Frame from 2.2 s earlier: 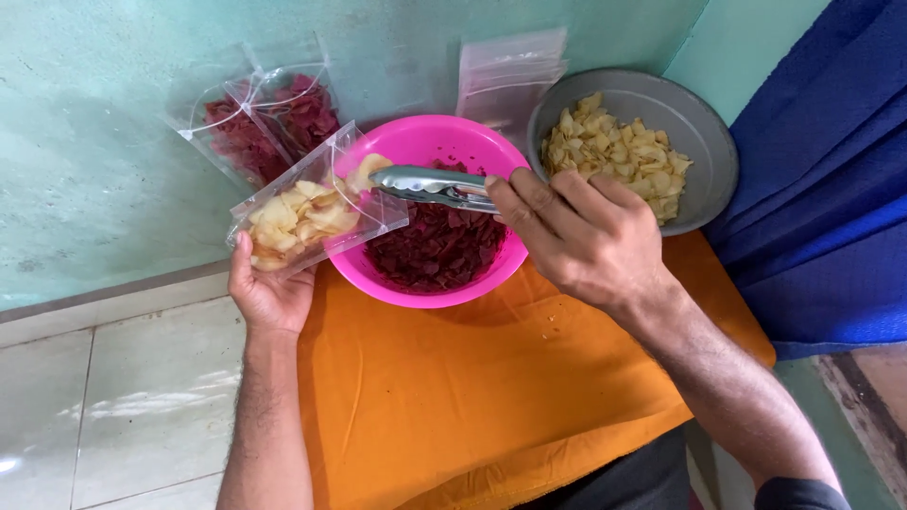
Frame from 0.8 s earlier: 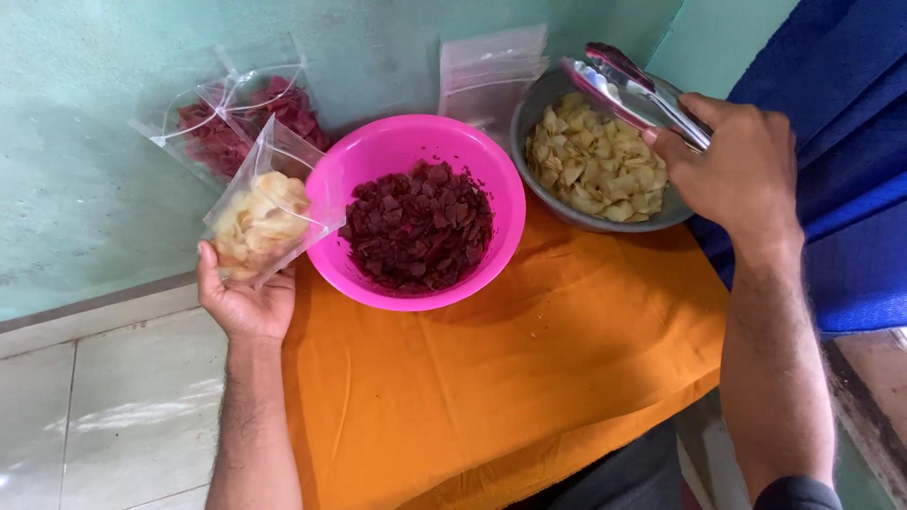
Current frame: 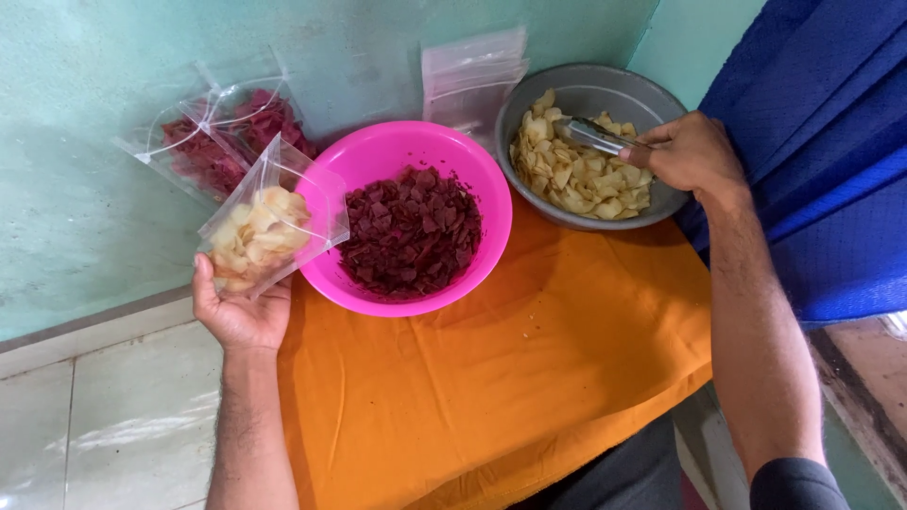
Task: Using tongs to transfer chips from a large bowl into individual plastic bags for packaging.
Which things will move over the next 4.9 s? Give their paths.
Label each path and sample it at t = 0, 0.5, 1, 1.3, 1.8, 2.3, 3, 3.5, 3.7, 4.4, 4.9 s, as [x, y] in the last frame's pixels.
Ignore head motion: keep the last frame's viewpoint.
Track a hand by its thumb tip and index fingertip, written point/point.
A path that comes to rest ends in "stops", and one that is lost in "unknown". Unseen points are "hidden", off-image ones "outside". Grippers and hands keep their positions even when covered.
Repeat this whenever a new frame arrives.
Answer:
metal tongs: [607, 140] [611, 116] [459, 172] [386, 184] [345, 180] [353, 176] [599, 119] [622, 163] [625, 148] [509, 185] [454, 202]
clear plastic bag of yellow chips: [266, 227] [271, 225] [282, 222] [270, 218] [275, 218] [275, 217] [255, 203] [250, 208] [255, 211] [295, 222] [299, 223]
yellow chips: hidden hidden [388, 149] [320, 166] [312, 180] [309, 185] hidden hidden hidden hidden hidden
yellow chips: hidden hidden hidden hidden hidden hidden hidden hidden hidden [412, 157] [351, 194]
left hand: [202, 257]/[235, 220] [207, 256]/[239, 223] [204, 250]/[231, 229] [197, 248]/[227, 229] [201, 247]/[232, 226] [203, 243]/[236, 229] [202, 254]/[231, 227] [206, 259]/[228, 224] [207, 260]/[229, 223] [229, 257]/[253, 226] [224, 255]/[248, 229]
right hand: [616, 153]/[634, 145] [631, 139]/[645, 122] [497, 193]/[488, 193] [423, 209]/[415, 205] [396, 217]/[393, 200] [410, 220]/[397, 210] [609, 152]/[640, 123] [629, 183]/[646, 152] [630, 165]/[645, 143] [555, 211]/[552, 180] [495, 216]/[489, 187]

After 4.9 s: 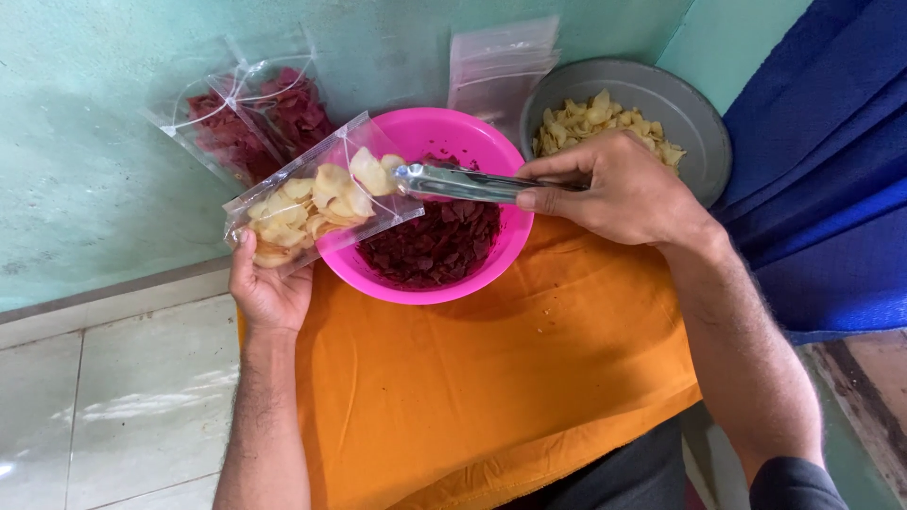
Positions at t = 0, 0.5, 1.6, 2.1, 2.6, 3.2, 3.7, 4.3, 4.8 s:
metal tongs: [479, 186] [422, 178] [622, 148] [617, 146] [473, 194] [436, 157] [643, 140] [636, 143] [525, 145]
clear plastic bag of yellow chips: [317, 201] [310, 203] [281, 195] [304, 200] [316, 203] [310, 195] [270, 185] [289, 193] [305, 195]
yellow chips: [377, 171] [332, 195] hidden hidden hidden hidden hidden hidden hidden
yellow chips: hidden hidden hidden [544, 100] [376, 172] hidden hidden hidden hidden
left hand: [243, 229]/[267, 204] [240, 226]/[265, 203] [223, 230]/[252, 198] [237, 229]/[264, 201] [244, 228]/[273, 195] [239, 223]/[262, 195] [210, 233]/[238, 205] [226, 229]/[251, 196] [235, 230]/[262, 199]
right hand: [521, 201]/[515, 172] [462, 201]/[444, 170] [632, 164]/[651, 143] [655, 169]/[653, 160] [521, 210]/[509, 198] [494, 166]/[480, 176] [652, 159]/[687, 137] [656, 159]/[670, 149] [579, 182]/[570, 162]

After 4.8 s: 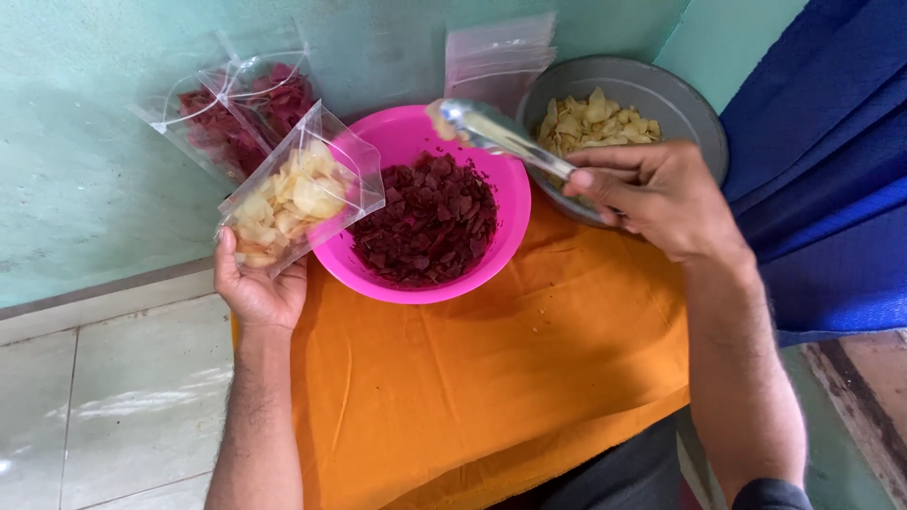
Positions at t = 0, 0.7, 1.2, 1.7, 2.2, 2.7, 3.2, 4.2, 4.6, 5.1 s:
metal tongs: [519, 146] [506, 103] [621, 159] [639, 173] stops
clear plastic bag of yellow chips: [298, 195] [283, 186] [245, 187] [281, 206] [249, 186] [208, 217] [181, 231] [217, 271] [223, 267] [244, 242]
left hand: [226, 230]/[254, 199] [220, 229]/[249, 201] [222, 229]/[277, 213] [217, 231]/[265, 195] [243, 284]/[195, 192] [303, 246]/[255, 205] [278, 236]/[228, 209] [160, 299]/[217, 245] [165, 283]/[182, 221] [292, 317]/[243, 219]
right hand: [573, 184]/[564, 163] [555, 153]/[544, 131] [623, 181]/[653, 173] [296, 292]/[301, 103] [226, 215]/[246, 128] [224, 313]/[240, 204] [251, 339]/[281, 229] [278, 335]/[281, 247] [280, 335]/[283, 247] [249, 341]/[280, 257]

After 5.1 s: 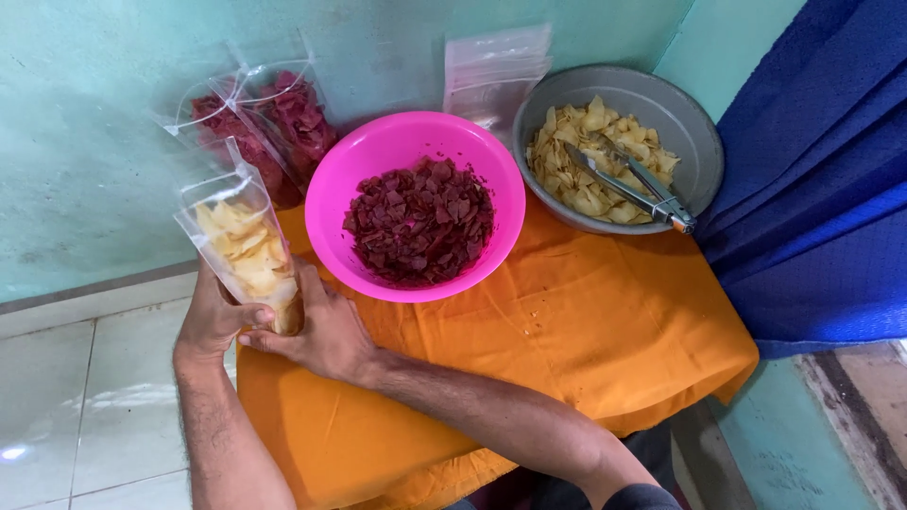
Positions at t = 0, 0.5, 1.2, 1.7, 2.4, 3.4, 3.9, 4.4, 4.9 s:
metal tongs: [635, 184] [635, 184] [615, 168] [589, 170] [642, 145] [650, 119] [639, 146] [627, 135] [644, 133]
clear plastic bag of yellow chips: [244, 244] [193, 204] [209, 184] [230, 179] [238, 187] [232, 187] [240, 187] [247, 187] [268, 189]
left hand: [288, 317]/[245, 222] [295, 275]/[237, 197] [225, 243]/[203, 198] [214, 252]/[209, 209] [199, 253]/[221, 210] [200, 255]/[221, 211] [206, 252]/[226, 211] [218, 250]/[227, 209] [231, 243]/[241, 209]
right hand: [243, 338]/[277, 259] [262, 321]/[271, 229] [627, 198]/[652, 162] [607, 194]/[631, 172] [656, 158]/[698, 176] [668, 129]/[687, 158] [657, 171]/[684, 135] [645, 158]/[671, 126] [663, 158]/[689, 130]

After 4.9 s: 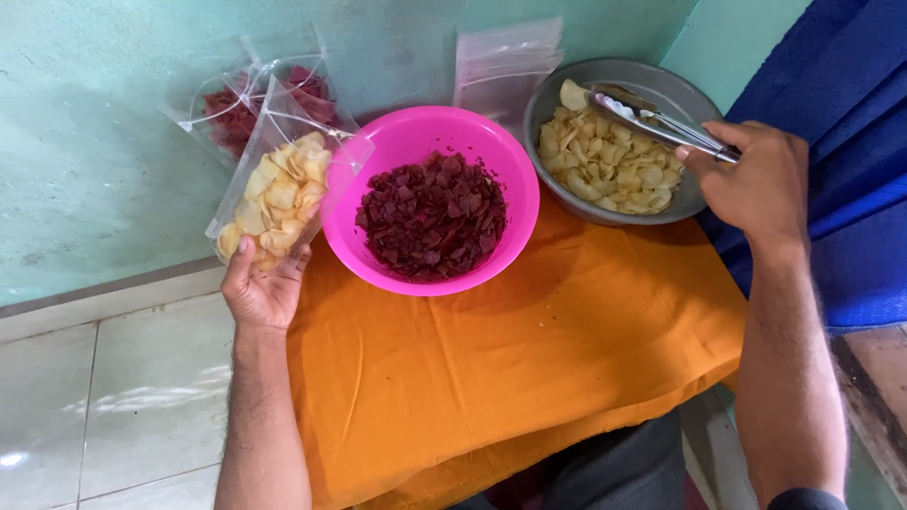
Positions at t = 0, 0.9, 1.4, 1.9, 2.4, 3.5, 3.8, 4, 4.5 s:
metal tongs: [659, 123] [467, 154] [449, 146] [496, 74] [467, 150] [469, 161] [467, 161] [466, 158] [658, 169]
clear plastic bag of yellow chips: [283, 184] [312, 203] [311, 208] [277, 188] [213, 187] [231, 204] [231, 204] [255, 212] [247, 210]
yellow chip: [574, 95] [334, 184] [340, 199] hidden hidden hidden hidden hidden hidden
left hand: [249, 239]/[255, 205] [261, 242]/[274, 213] [249, 243]/[269, 210] [228, 240]/[244, 207] [193, 235]/[246, 210] [206, 233]/[260, 218] [201, 235]/[254, 211] [197, 253]/[238, 196] [200, 246]/[230, 205]
right hand: [680, 148]/[705, 120] [509, 175]/[500, 122] [505, 148]/[488, 106] [545, 136]/[551, 83] [495, 187]/[512, 143] [495, 195]/[509, 151] [495, 195]/[508, 150] [494, 193]/[508, 149] [685, 201]/[695, 151]

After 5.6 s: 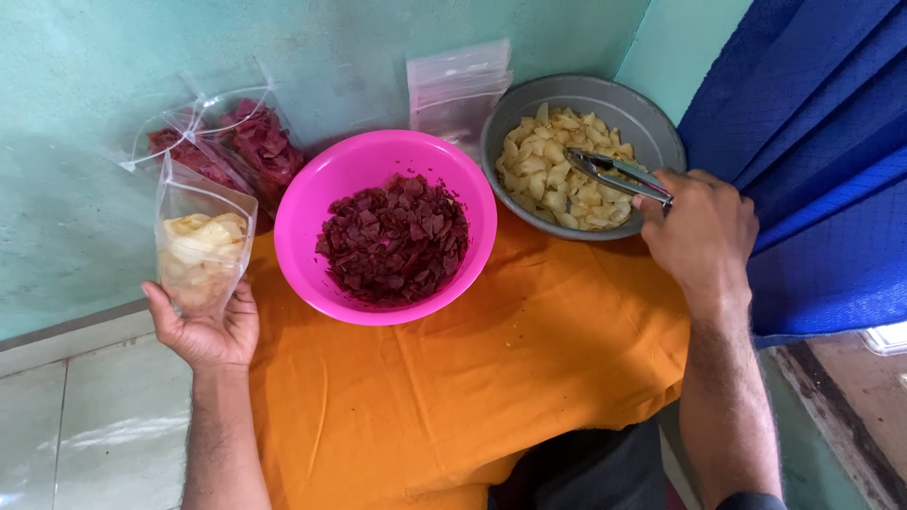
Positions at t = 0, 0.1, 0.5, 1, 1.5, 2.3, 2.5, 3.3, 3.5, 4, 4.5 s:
metal tongs: [621, 174] [617, 173] [550, 169] [373, 217] [356, 206] [409, 145] [415, 168] [635, 154] [620, 150] [543, 151] [377, 197]
clear plastic bag of yellow chips: [203, 244] [207, 242] [246, 238] [258, 240] [258, 233] [197, 211] [192, 220] [187, 226] [190, 223] [234, 218] [250, 227]
round yellow chip: hidden hidden [437, 117] [250, 218] [272, 202] hidden hidden hidden hidden hidden hidden
yellow chips: hidden hidden hidden hidden hidden hidden hidden hidden hidden [457, 116] [273, 166]
left hand: [146, 287]/[186, 241] [148, 285]/[190, 240] [172, 274]/[216, 231] [182, 269]/[210, 243] [193, 269]/[213, 238] [152, 272]/[192, 249] [153, 270]/[201, 249] [154, 279]/[210, 247] [153, 277]/[206, 243] [181, 266]/[224, 239] [184, 254]/[222, 245]
right hand: [643, 199]/[657, 172] [641, 199]/[654, 168] [585, 201]/[600, 173] [426, 228]/[419, 219] [405, 202]/[425, 237] [462, 194]/[461, 168] [444, 207]/[453, 163] [652, 187]/[669, 166] [637, 179]/[652, 167] [588, 180]/[580, 174] [442, 224]/[435, 208]

